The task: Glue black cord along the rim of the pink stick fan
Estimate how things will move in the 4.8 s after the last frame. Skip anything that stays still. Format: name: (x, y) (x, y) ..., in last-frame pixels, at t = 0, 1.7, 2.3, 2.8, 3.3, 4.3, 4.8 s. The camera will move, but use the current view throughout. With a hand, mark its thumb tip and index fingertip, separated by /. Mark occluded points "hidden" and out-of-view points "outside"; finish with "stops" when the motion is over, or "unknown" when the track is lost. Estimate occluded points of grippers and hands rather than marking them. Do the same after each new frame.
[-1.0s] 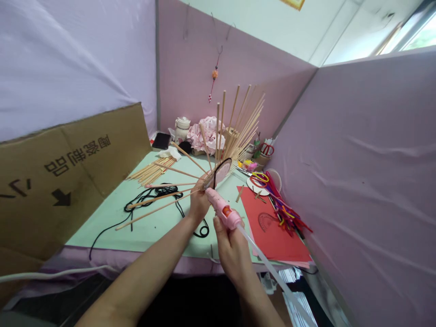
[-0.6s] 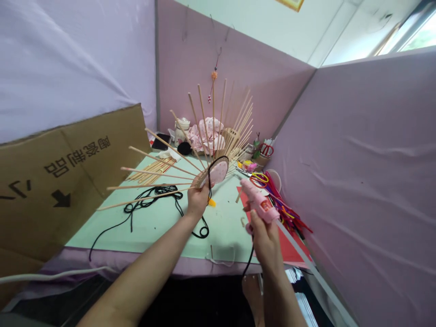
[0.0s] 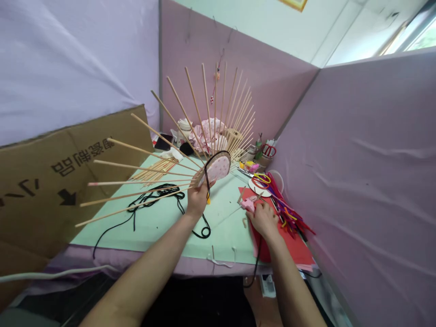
left hand: (208, 178)/(206, 171) (210, 182)/(213, 180) unknown
right hand: (250, 209)/(257, 205) (210, 188)/(208, 183) (215, 180)/(211, 174) (217, 182)/(210, 174) (219, 182)/(212, 177) (219, 187)/(212, 176) (223, 189)/(217, 179)

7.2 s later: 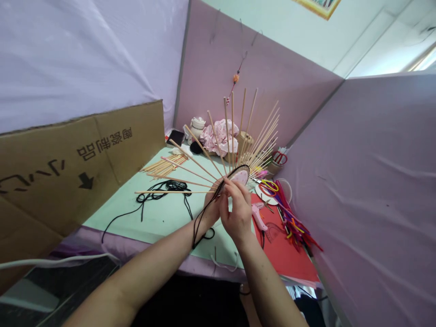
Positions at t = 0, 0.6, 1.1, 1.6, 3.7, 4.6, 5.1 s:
pink stick fan: (234, 174) (234, 176) (234, 175) (233, 175) (230, 175) (225, 171) (226, 169)
right hand: (226, 198)/(224, 185) (223, 204)/(221, 194) (236, 189)/(237, 178) (232, 189)/(240, 172) (233, 199)/(236, 198) (209, 200)/(223, 191) (225, 192)/(229, 188)

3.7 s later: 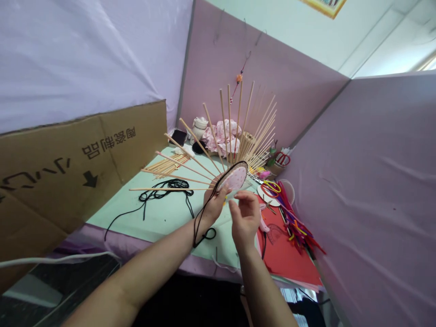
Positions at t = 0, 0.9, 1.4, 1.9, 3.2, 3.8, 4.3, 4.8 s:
pink stick fan: (232, 175) (228, 171) stops
pink hot glue gun: (262, 220) (262, 220) (262, 220) (261, 208) (239, 210) stops
right hand: (235, 199)/(239, 198) (211, 200)/(225, 192) (227, 192)/(231, 188) (260, 207)/(263, 205) (231, 221)/(222, 218) (230, 218)/(222, 217) (230, 217)/(224, 213) (230, 219)/(223, 221)

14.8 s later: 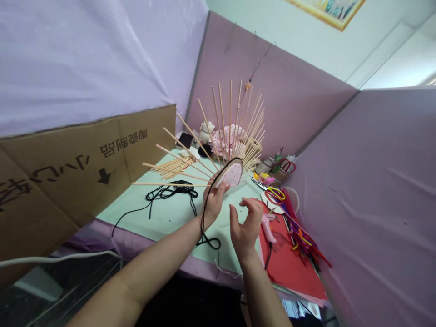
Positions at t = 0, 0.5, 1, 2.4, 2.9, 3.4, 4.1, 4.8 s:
pink stick fan: (228, 173) (234, 174) hidden (238, 174) (229, 163) (226, 166) (221, 162) (232, 155)
pink hot glue gun: (268, 225) (268, 225) (268, 225) (268, 225) (268, 217) (270, 219) (305, 226) (301, 238)
black cord: (178, 190) (180, 187) hidden (190, 188) (185, 187) (181, 187) stops
left hand: (225, 180)/(225, 174) (232, 184)/(231, 174) (242, 189)/(246, 180) (225, 183)/(229, 179) (217, 172)/(222, 168) (216, 176)/(219, 171) (211, 169)/(214, 161) (222, 164)/(228, 159)
right hand: (234, 207)/(243, 198) (231, 183)/(246, 170) unknown

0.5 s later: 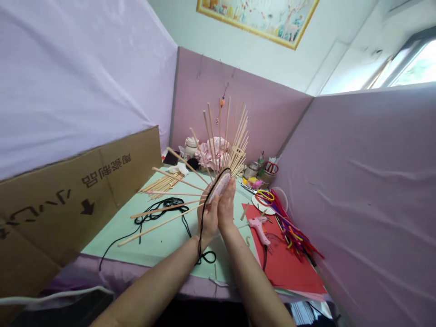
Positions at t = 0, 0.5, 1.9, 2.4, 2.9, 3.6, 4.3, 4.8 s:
pink stick fan: (219, 184) hidden (223, 184) (215, 175) (212, 178) (207, 174) (216, 167) (222, 182)
pink hot glue gun: (259, 228) (259, 228) (259, 228) (260, 221) (262, 222) (293, 224) (289, 235) (285, 247)
black cord: (168, 206) hidden (178, 205) (174, 205) (170, 205) (168, 207) (167, 208) (176, 205)
left hand: (218, 195)/(217, 186) (227, 198)/(230, 189) (214, 195)/(217, 190) (204, 185)/(208, 180) (204, 188)/(206, 183) (198, 183)/(201, 175) (208, 177)/(212, 171) (214, 191)/(216, 189)

